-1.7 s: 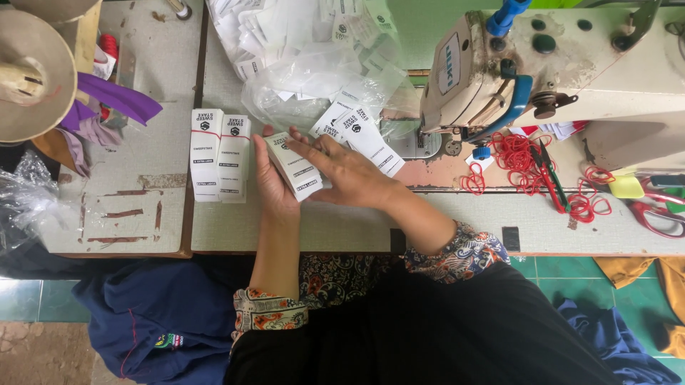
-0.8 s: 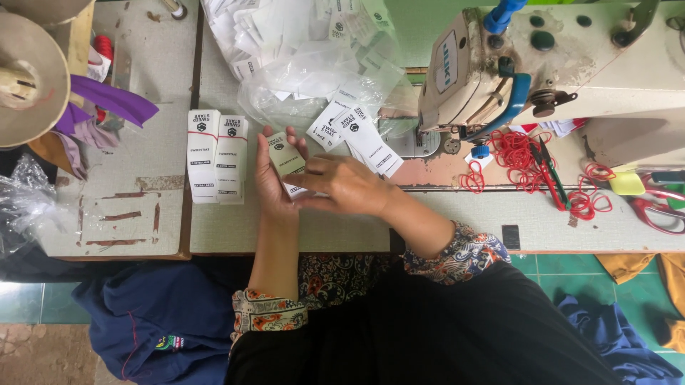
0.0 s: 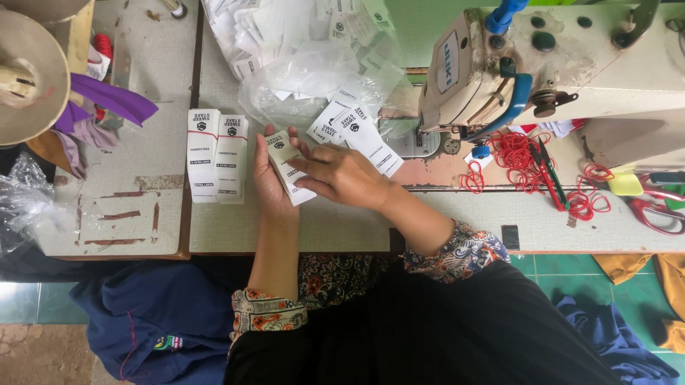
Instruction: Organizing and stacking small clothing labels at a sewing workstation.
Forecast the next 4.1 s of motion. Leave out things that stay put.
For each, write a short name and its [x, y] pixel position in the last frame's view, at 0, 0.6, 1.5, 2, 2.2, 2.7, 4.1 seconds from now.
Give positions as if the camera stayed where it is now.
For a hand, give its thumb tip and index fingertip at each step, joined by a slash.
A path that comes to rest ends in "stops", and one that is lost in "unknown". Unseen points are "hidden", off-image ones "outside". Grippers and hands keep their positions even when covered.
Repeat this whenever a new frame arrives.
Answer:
stack of white clothing labels: [291, 168] [292, 167] [301, 173] [305, 174] stops
small bunch of white labels: [369, 140] [369, 140] [348, 129] [321, 144] [325, 147] [324, 148] [340, 154]
left hand: [257, 137]/[271, 128] [262, 137]/[273, 126] [289, 137]/[286, 128] [310, 139]/[294, 127] [310, 139]/[295, 126] [312, 140]/[295, 125] [320, 141]/[300, 132]
right hand: [295, 183]/[291, 166] [293, 182]/[292, 169] [343, 134]/[343, 118] [322, 135]/[318, 126] [322, 137]/[316, 128] [320, 138]/[316, 125] [334, 144]/[333, 139]

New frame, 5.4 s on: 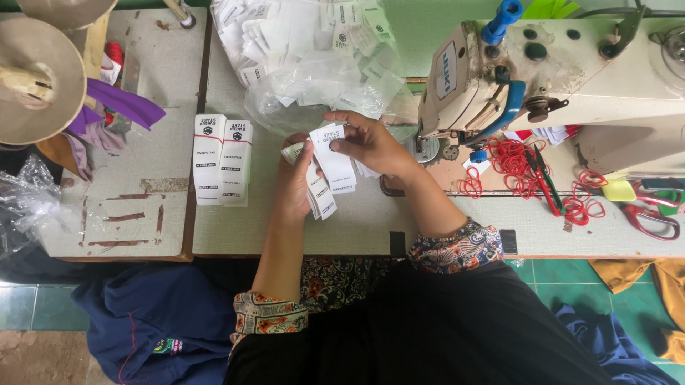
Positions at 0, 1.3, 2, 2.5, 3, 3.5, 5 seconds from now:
stack of white clothing labels: [312, 183] [302, 165] [298, 174] [299, 173] [300, 174] [305, 173] [297, 172]
white printed clothing label: hidden [364, 143] [364, 143] [363, 140] [363, 140] [328, 155] [307, 178]
left hand: [314, 142]/[308, 139] [287, 138]/[279, 130] [276, 139]/[280, 131] [277, 139]/[284, 131] [281, 139]/[286, 131] [278, 136]/[290, 129] [282, 139]/[280, 129]
right hand: [334, 147]/[324, 121] [301, 200]/[290, 148] [355, 145]/[367, 125] [360, 143]/[365, 122] [358, 145]/[361, 127] [323, 145]/[324, 136] [328, 127]/[328, 127]

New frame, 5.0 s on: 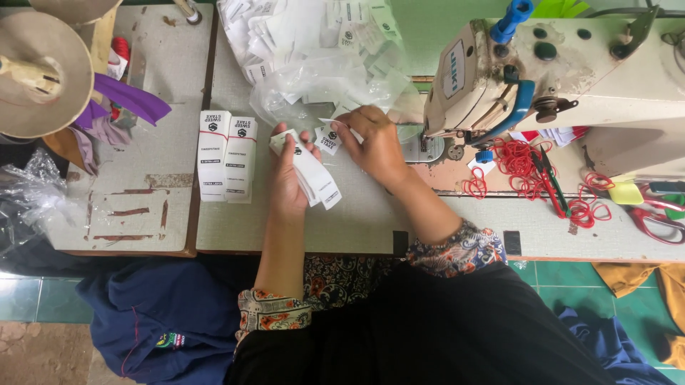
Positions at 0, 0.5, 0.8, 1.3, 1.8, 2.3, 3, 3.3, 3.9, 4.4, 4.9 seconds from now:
stack of white clothing labels: [303, 169] [314, 173] [308, 175] [301, 168] [304, 170] [315, 178] [318, 187] [315, 184] [322, 191] [321, 189] [313, 178]
white printed clothing label: [349, 130] [319, 162] [311, 163] [302, 165] hidden hidden hidden hidden hidden hidden hidden
pair of white printed labels: hidden hidden hidden [337, 134] [336, 130] [335, 153] [316, 150] [333, 123] [360, 161] [360, 167] [322, 172]
left hand: [288, 135]/[286, 125] [284, 135]/[293, 121] [288, 137]/[285, 125] [273, 137]/[277, 122] [284, 137]/[280, 124] [323, 143]/[309, 123] [307, 138]/[312, 128] [312, 139]/[310, 128] [343, 177]/[336, 143] [336, 163]/[328, 141] [308, 139]/[296, 122]
right hand: [335, 123]/[335, 123] [312, 161]/[308, 149] [323, 152]/[317, 133] [345, 152]/[322, 123] [333, 132]/[329, 127] [324, 130]/[319, 139] [320, 149]/[320, 139] [336, 121]/[337, 122] [354, 159]/[353, 156] [347, 169]/[353, 167] [315, 153]/[310, 127]

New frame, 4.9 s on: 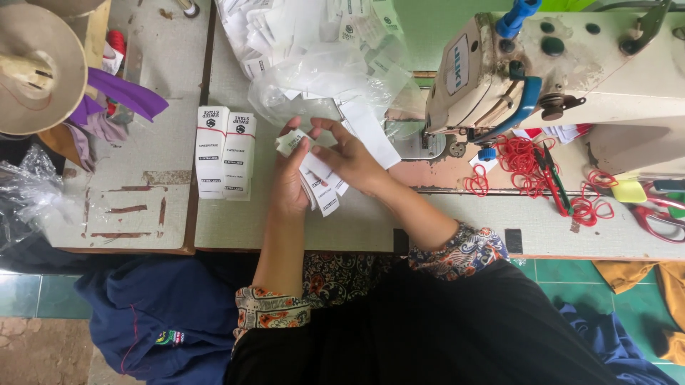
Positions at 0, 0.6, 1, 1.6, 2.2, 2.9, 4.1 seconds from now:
stack of white clothing labels: [311, 176] [302, 170] [297, 165] stops
pair of white printed labels: [321, 170] [303, 167] hidden hidden hidden hidden hidden
loose pile of white labels: [370, 133] [370, 133] [370, 133] [361, 135] [345, 127] [332, 144] [324, 143]
left hand: [306, 137]/[294, 119] [262, 134]/[271, 122] [255, 135]/[262, 125] [272, 135]/[268, 122] stops
right hand: [313, 151]/[308, 124] [302, 168]/[305, 153] [316, 202]/[284, 153] [360, 150]/[378, 127] [359, 153]/[358, 108] [352, 139]/[345, 115] [352, 155]/[341, 131]

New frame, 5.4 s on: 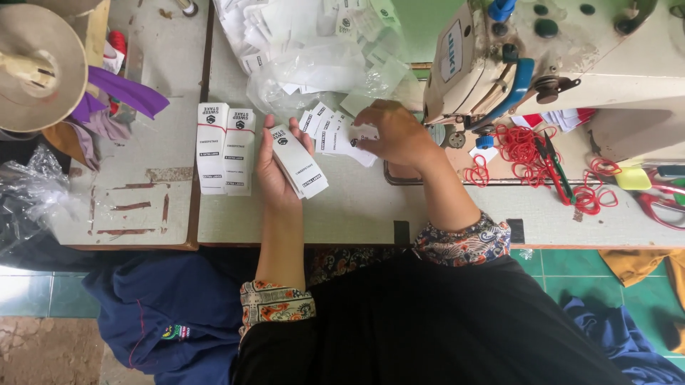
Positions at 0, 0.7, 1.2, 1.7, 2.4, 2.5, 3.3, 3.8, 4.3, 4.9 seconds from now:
stack of white clothing labels: [296, 161] [306, 167] [314, 178] [301, 165] [310, 172] [314, 176] [289, 160] [291, 162] [300, 165] [317, 177]
white printed clothing label: [348, 136] [337, 136] [323, 176] [302, 164] hidden hidden hidden hidden hidden hidden
white printed clothing label: hidden hidden hidden [348, 141] [336, 160] [330, 172] [287, 157] hidden hidden hidden
white printed clothing label: hidden hidden hidden hidden hidden hidden [352, 138] [349, 135] [337, 139] [338, 184]
left hand: [265, 130]/[271, 116] [284, 129]/[297, 120] [302, 128]/[332, 132] [268, 129]/[281, 119] [283, 128]/[300, 124] [297, 131]/[320, 130] [249, 134]/[258, 121] [258, 132]/[272, 118] [266, 128]/[280, 120] [304, 131]/[326, 130]
right hand: [363, 141]/[356, 125] [355, 118]/[353, 112] [321, 149]/[318, 142] [352, 144]/[348, 136] [347, 152]/[324, 134] [336, 158]/[309, 129] [364, 153]/[370, 126] [368, 145]/[369, 122] [359, 122]/[354, 119] [340, 159]/[332, 159]

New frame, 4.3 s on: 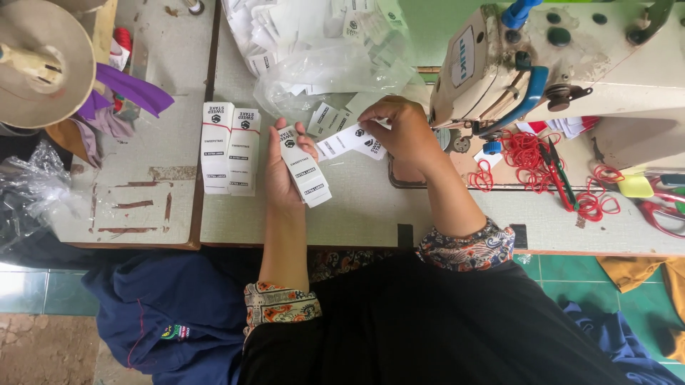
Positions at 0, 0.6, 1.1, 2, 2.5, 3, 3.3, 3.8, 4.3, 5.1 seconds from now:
stack of white clothing labels: [304, 166] [321, 178] [324, 180] [303, 162] [323, 170] [325, 182] stops
white printed clothing label: [342, 141] [344, 187] [326, 175] [303, 160] hidden hidden hidden hidden hidden hidden
few white printed labels: hidden hidden hidden [349, 134] [353, 151] [337, 151] [326, 144] [336, 147] [343, 178] [327, 182]
left hand: [271, 129]/[285, 121] [310, 133]/[331, 131] [320, 143]/[327, 134] [280, 131]/[286, 116] [311, 131]/[321, 122] [329, 144]/[327, 128] [325, 143]/[313, 123] [330, 145]/[319, 126] [305, 127]/[332, 123] [331, 142]/[334, 135]
right hand: [366, 124]/[361, 121] [347, 162]/[339, 161] [336, 137]/[329, 124] [369, 133]/[361, 112] [353, 128]/[344, 107] [341, 134]/[341, 118] [350, 113]/[344, 108] [347, 124]/[345, 116] [337, 142]/[333, 118] [330, 136]/[323, 132]

